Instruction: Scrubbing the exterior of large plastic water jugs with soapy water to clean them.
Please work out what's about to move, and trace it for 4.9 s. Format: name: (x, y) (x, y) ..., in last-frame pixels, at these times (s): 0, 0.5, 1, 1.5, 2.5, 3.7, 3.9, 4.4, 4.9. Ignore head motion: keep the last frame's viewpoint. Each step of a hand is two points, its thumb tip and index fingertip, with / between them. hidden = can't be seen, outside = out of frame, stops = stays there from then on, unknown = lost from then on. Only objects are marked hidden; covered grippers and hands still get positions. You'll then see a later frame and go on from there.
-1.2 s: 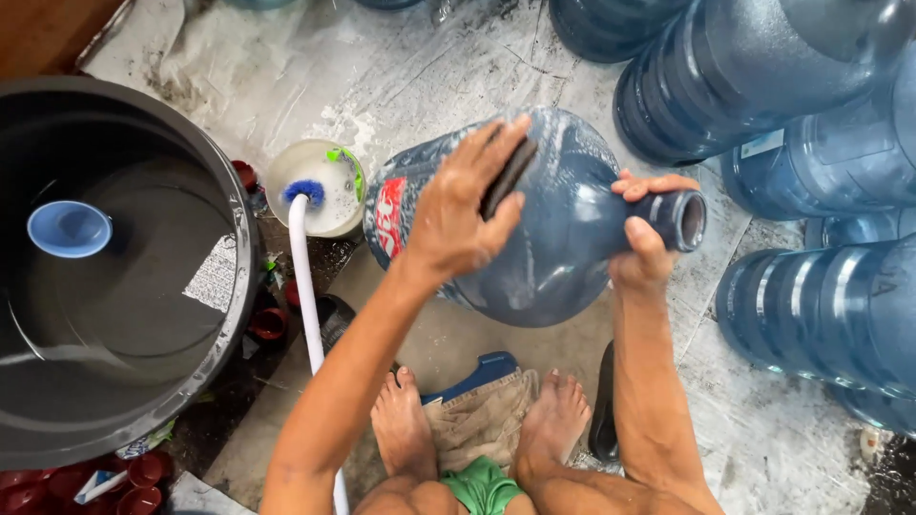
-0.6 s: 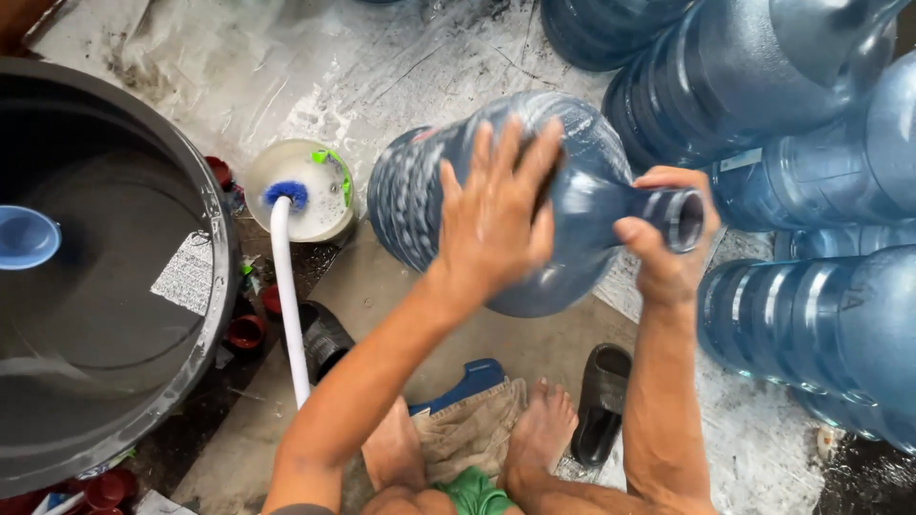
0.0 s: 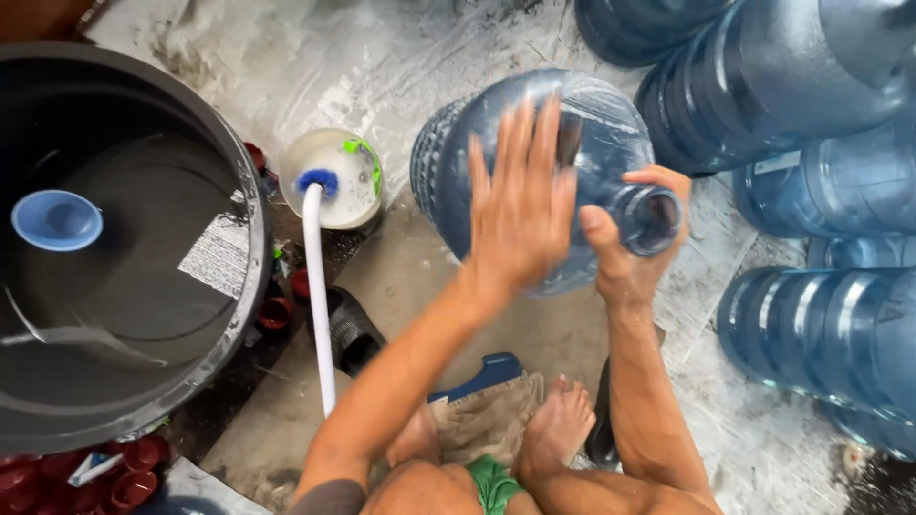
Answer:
large blue plastic water jug: (532, 179) (560, 185) (568, 195) (581, 237) (558, 221) (588, 197) (609, 227) (575, 257) (576, 253)
small dark hand scrub brush: (567, 146) (491, 160) (504, 143) (551, 302) hidden (597, 300) (537, 266) (435, 249) (441, 275)
left hand: (575, 179)/(560, 110) (510, 186)/(475, 119) (522, 170)/(485, 114) (568, 303)/(552, 252) (586, 281)/(623, 204) (567, 290)/(615, 300) (546, 282)/(533, 253) (455, 263)/(429, 220) (442, 269)/(434, 244)
right hand: (582, 206)/(631, 174) (640, 212)/(683, 193) (705, 239)/(728, 210) (753, 311)/(762, 273) (710, 228)/(736, 207) (790, 218)/(775, 218) (798, 283)/(789, 286) (730, 296)/(731, 307) (717, 258)/(734, 275)

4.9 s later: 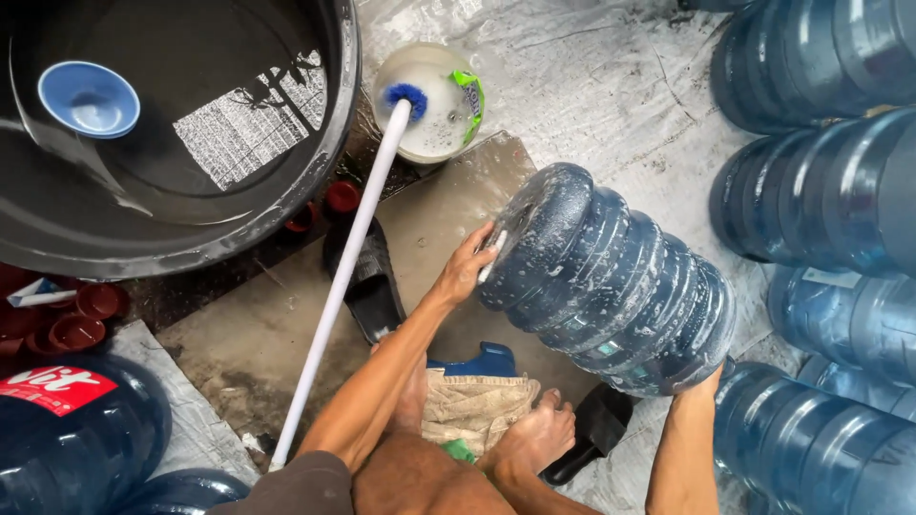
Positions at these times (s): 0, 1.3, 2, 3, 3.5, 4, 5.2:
large blue plastic water jug: (604, 282) (603, 267) (599, 264) (632, 257) (640, 265) stops
small dark hand scrub brush: (491, 255) (483, 146) (522, 186) (584, 251) (603, 237) (575, 279) (548, 298)
left hand: (497, 250)/(494, 220) (486, 195)/(516, 145) (513, 213)/(512, 200) (571, 279)/(593, 254) (605, 262)/(617, 226) (580, 305)/(592, 268) (534, 319)/(566, 297)
right hand: (741, 342)/(745, 364) (628, 253)/(639, 225) (618, 262)/(630, 235) (643, 221)/(643, 200) (647, 226)/(645, 200) (656, 232)/(653, 200) (740, 348)/(739, 360)

